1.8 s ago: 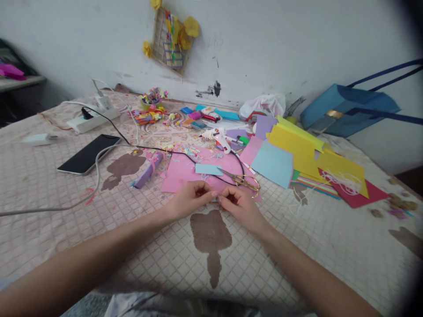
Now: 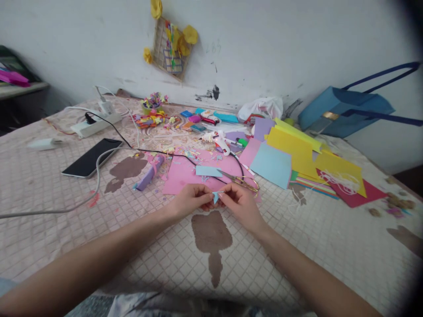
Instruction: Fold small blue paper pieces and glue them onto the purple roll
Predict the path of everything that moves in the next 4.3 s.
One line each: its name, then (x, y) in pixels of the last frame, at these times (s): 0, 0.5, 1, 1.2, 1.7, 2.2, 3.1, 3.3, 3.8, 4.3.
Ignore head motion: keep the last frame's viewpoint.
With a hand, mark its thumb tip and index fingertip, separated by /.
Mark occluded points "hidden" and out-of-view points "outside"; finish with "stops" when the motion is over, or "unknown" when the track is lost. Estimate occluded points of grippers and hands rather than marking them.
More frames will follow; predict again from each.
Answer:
left hand: (220, 196)/(215, 202) (219, 197)/(215, 202) (217, 197)/(215, 202) (215, 197)/(214, 202) (217, 195)/(214, 203) (214, 195)/(214, 201) (212, 189)/(217, 197) (216, 192)/(218, 200) (220, 197)/(216, 200) (220, 200)/(214, 205)
right hand: (218, 193)/(219, 196) (221, 195)/(216, 198) (221, 197)/(214, 198) (220, 200)/(212, 200) (220, 200)/(210, 198) (221, 200)/(210, 198) (222, 199)/(215, 196) (224, 195)/(218, 195) (220, 193)/(219, 196) (218, 197)/(221, 203)

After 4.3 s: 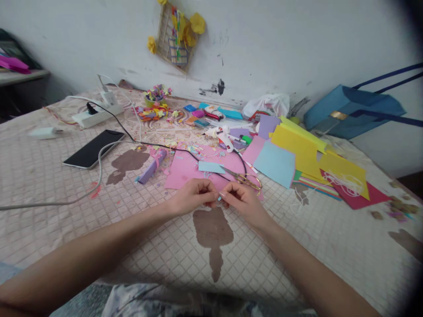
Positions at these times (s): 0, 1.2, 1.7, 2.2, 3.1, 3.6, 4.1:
small folded light blue paper piece: (219, 198) (220, 200) (219, 202) (221, 194) (217, 189) (213, 181) (217, 176)
gold-handled scissors: (241, 178) (241, 178) (241, 178) (241, 178) (239, 176) (246, 170) (233, 169)
left hand: (223, 196)/(216, 201) (223, 192)/(217, 203) (220, 201)/(216, 209) (220, 187)/(218, 198) (221, 185)/(212, 191) (215, 177)/(209, 184) (220, 171)/(213, 179)
right hand: (221, 193)/(224, 199) (222, 196)/(225, 205) (222, 199)/(224, 207) (223, 193)/(226, 200) (243, 179)/(246, 178) (248, 175)/(246, 177) (218, 173)/(223, 180)

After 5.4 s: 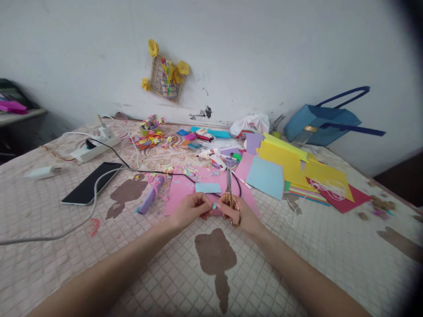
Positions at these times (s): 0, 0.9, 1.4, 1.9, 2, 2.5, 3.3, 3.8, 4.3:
small folded light blue paper piece: (215, 206) (203, 187) stops
gold-handled scissors: (229, 196) (216, 209) stops
left hand: (217, 204)/(211, 208) (202, 186)/(200, 192) stops
right hand: (216, 203)/(222, 209) (211, 212)/(217, 226) (209, 213)/(215, 226) (208, 212)/(214, 225) (208, 212)/(214, 225) (208, 212)/(215, 225) (209, 213)/(216, 226) stops

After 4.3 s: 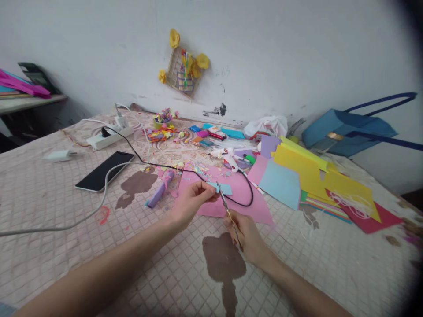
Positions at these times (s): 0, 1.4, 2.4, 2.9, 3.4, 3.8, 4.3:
right hand: (222, 217)/(230, 231) (224, 218)/(233, 235) (233, 221)/(242, 237) (229, 222)/(239, 238) (232, 219)/(234, 237) (226, 220)/(237, 236) (226, 219)/(236, 235)

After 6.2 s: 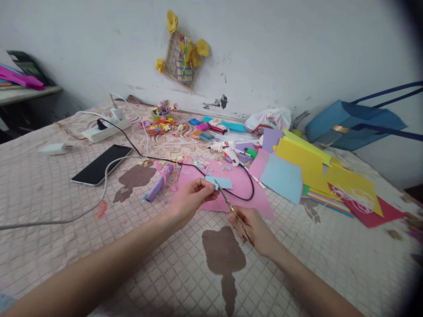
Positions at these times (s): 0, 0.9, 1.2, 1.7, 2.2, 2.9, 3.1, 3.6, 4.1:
small folded light blue paper piece: (216, 187) (226, 205) (228, 210) (224, 198) (218, 187) (218, 187) (217, 186) (218, 186) (225, 199)
gold-handled scissors: (232, 209) (246, 197) (244, 199) (242, 201) (231, 210) (231, 211) (231, 210) (230, 209) (250, 191)
left hand: (217, 186)/(213, 191) (229, 204)/(224, 209) (233, 208)/(226, 212) (227, 198)/(221, 203) (218, 187)/(216, 192) (218, 187)/(216, 192) (218, 186)/(215, 192) (218, 186)/(216, 192) (228, 200)/(223, 204)
right hand: (226, 212)/(237, 229) (234, 203)/(235, 211) (230, 208)/(231, 214) (240, 200)/(233, 217) (227, 214)/(232, 230) (224, 214)/(232, 228) (223, 213)/(232, 228) (223, 214)/(232, 229) (249, 194)/(256, 199)

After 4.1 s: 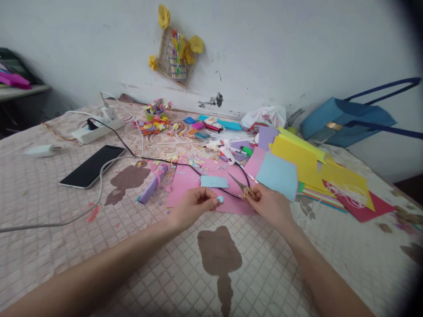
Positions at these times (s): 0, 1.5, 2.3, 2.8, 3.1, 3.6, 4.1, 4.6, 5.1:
small folded light blue paper piece: (220, 199) (224, 208) (226, 210) (225, 209) (225, 207) (224, 207) (224, 207) (223, 208) (224, 211)
gold-handled scissors: (246, 190) (253, 186) (255, 189) stops
left hand: (223, 200)/(219, 204) (223, 206)/(220, 211) (226, 209)/(223, 211) (226, 210)/(223, 208) (225, 209)/(223, 207) (226, 210)/(223, 206) (225, 210)/(223, 205) (224, 211)/(223, 206) (223, 212)/(224, 209)
right hand: (245, 193)/(252, 198) (254, 193)/(256, 191) (229, 211)/(229, 215) (230, 211)/(226, 211) (231, 210)/(227, 212) (230, 211)/(226, 212) (229, 211)/(225, 210) (230, 212)/(225, 209) (231, 210)/(230, 216)

